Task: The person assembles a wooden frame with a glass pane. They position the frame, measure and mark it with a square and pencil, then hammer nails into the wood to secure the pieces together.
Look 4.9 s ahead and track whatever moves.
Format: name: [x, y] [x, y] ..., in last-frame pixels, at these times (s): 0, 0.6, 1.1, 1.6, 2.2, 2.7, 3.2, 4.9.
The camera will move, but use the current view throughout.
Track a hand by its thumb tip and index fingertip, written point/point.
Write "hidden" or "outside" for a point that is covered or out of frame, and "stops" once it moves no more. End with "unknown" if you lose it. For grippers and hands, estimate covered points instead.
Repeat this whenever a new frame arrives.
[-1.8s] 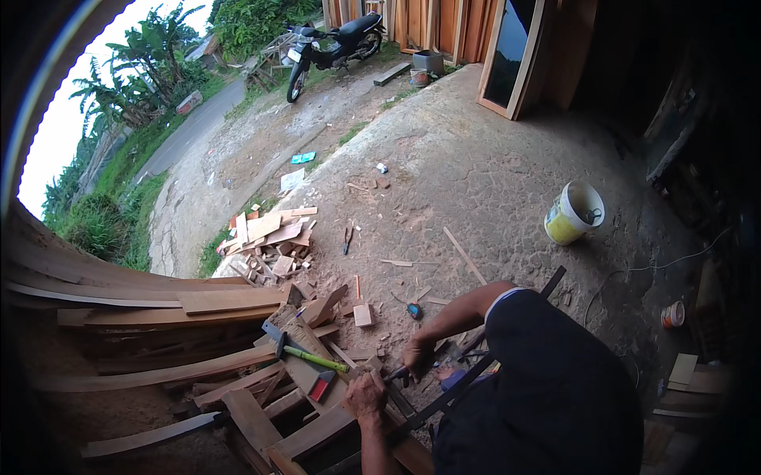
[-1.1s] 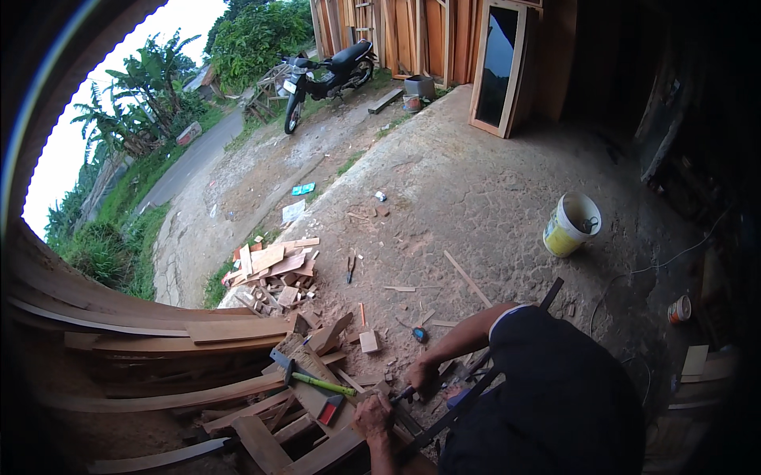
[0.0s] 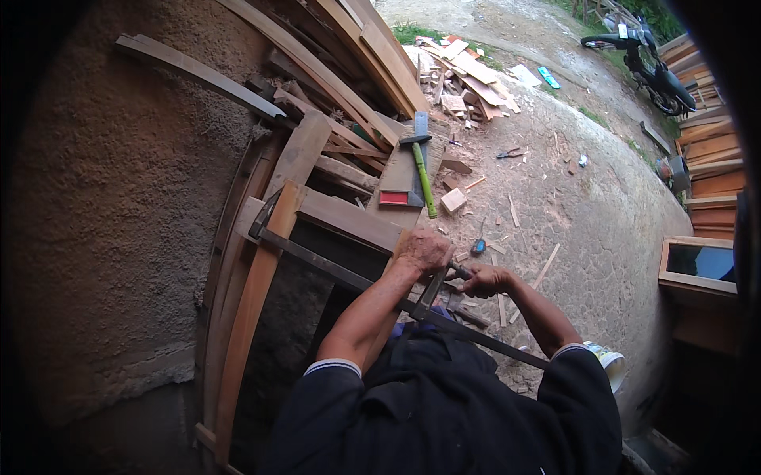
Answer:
long metal bar clamp: [398, 303] [409, 306] [399, 302] [411, 305] [401, 295] [397, 214] [411, 185] hidden
orange-toned wooden frame with glass pane: [297, 327] [297, 327] [297, 327] [297, 327] [297, 327] [297, 327] [297, 327] [285, 402]
left hand: [452, 248]/[440, 252] [453, 248]/[439, 249] [444, 318]/[436, 321] [424, 294]/[435, 296] [431, 295]/[447, 300] [366, 187]/[381, 189] [348, 199]/[341, 193] [330, 446]/[341, 435]
right hand: [460, 289]/[452, 282] [457, 286]/[457, 269] [465, 283]/[474, 274] [467, 279]/[478, 268] [487, 285]/[504, 260] [486, 269]/[505, 260] [447, 208]/[460, 198] [329, 196]/[321, 182]

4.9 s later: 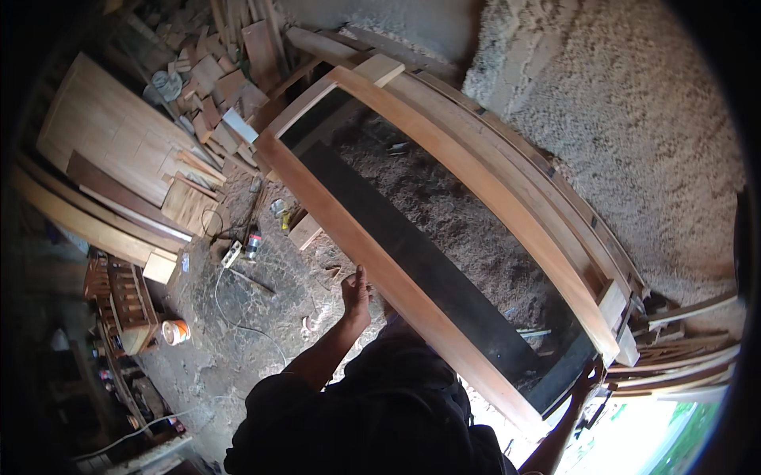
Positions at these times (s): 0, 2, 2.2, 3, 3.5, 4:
orange-toned wooden frame with glass pane: [434, 232] [558, 405] [545, 439] outside outside outside
left hand: [359, 264]/[367, 278] [460, 223]/[471, 221] [498, 257]/[508, 250] outside/[573, 470] outside outside
right hand: [590, 365]/[599, 360] [624, 474]/[627, 454] outside outside outside outside

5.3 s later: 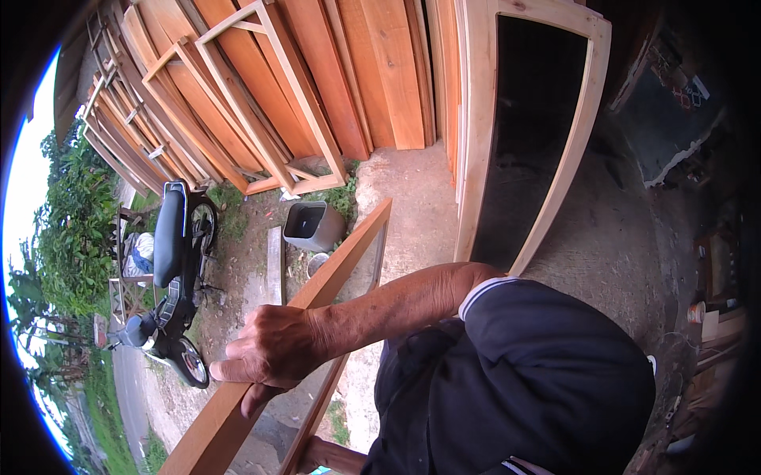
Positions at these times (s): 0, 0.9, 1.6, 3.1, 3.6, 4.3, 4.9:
orange-toned wooden frame with glass pane: [303, 380] [304, 17] [347, 2] outside outside [401, 23] [401, 23]
left hand: [249, 433]/[240, 409] [218, 76]/[218, 84] [301, 34]/[313, 42] [336, 23]/[342, 34] [337, 29]/[340, 36] [412, 133]/[414, 138] [462, 163]/[464, 155]
right hand: [259, 414]/[228, 365] [374, 4]/[382, 18] [427, 8]/[431, 26] [438, 14]/[445, 28] [432, 19]/[439, 27] [403, 200]/[405, 203] [446, 274]/[439, 275]

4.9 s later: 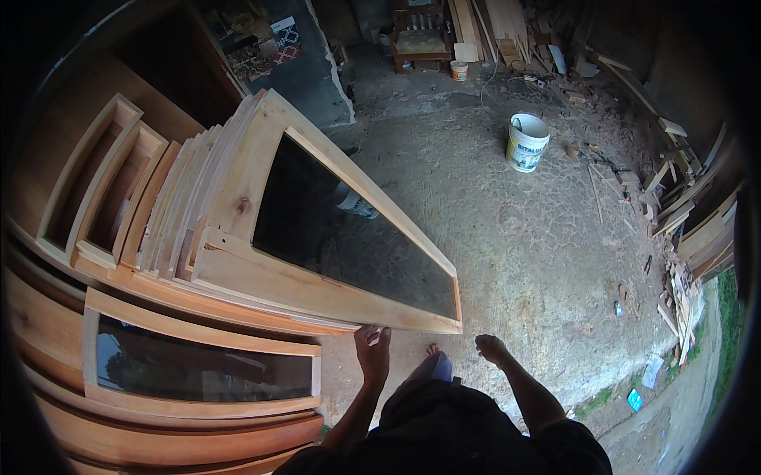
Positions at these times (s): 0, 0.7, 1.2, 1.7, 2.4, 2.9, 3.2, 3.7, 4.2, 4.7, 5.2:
pale knotty wooden frame with glass pane: [345, 232] [336, 248] [342, 263] [361, 248] [445, 210] [444, 217] [425, 219] [386, 251] [398, 239] [473, 103] [562, 44]
left hand: [386, 331]/[373, 326] [374, 327]/[370, 325] [365, 330]/[359, 332] [393, 322]/[386, 325] [515, 226]/[456, 222] [499, 287]/[445, 298] [477, 325]/[454, 330] [464, 327]/[455, 329] [470, 330]/[456, 331] [477, 247]/[469, 258] [543, 127]/[523, 133]
right hand: [478, 341]/[477, 348] [374, 181]/[369, 171] [336, 204]/[328, 167] [369, 189]/[358, 159] [434, 120]/[409, 130] [438, 119]/[415, 136] [437, 131]/[408, 153] [432, 154]/[416, 164] [468, 133]/[452, 160] [580, 48]/[558, 65] [654, 42]/[636, 42]

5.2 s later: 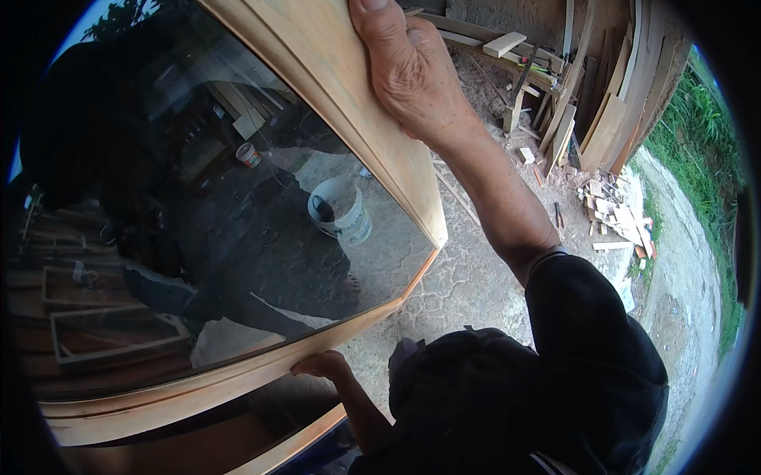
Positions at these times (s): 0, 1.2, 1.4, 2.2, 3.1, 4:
pale knotty wooden frame with glass pane: [214, 214] [422, 29] [421, 20] [423, 11] [463, 29] [473, 37]
left hand: [294, 357]/[287, 354] [385, 24]/[375, 32] [384, 10]/[375, 17] outside [457, 14]/[448, 19] [466, 25]/[461, 32]
right hand: outside/[316, 46] [534, 63]/[519, 62] [508, 63]/[500, 64] [449, 52]/[446, 56] [464, 53]/[460, 60] [466, 49]/[462, 58]

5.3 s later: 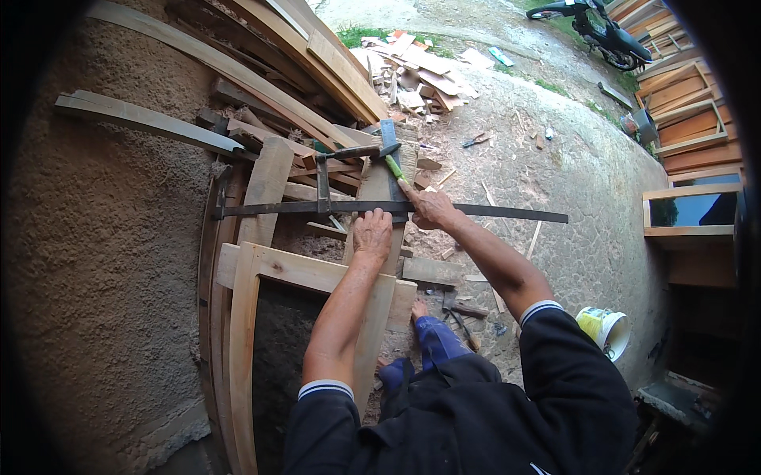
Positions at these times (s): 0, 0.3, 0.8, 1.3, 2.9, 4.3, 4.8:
try square with red handle: [395, 190] [394, 188] [403, 206] [446, 283] [367, 298] [353, 277] [349, 276]
left hand: [383, 230]/[384, 221] [390, 236]/[384, 220] [395, 237]/[391, 221] [450, 335]/[437, 312] [414, 332]/[384, 305] [409, 324]/[390, 294] [409, 324]/[390, 295]
right hand: [419, 217]/[402, 180] [418, 213]/[401, 177] [418, 203]/[400, 184] [420, 202]/[405, 167] [413, 308]/[410, 288] [403, 296]/[391, 282] [404, 296]/[392, 282]

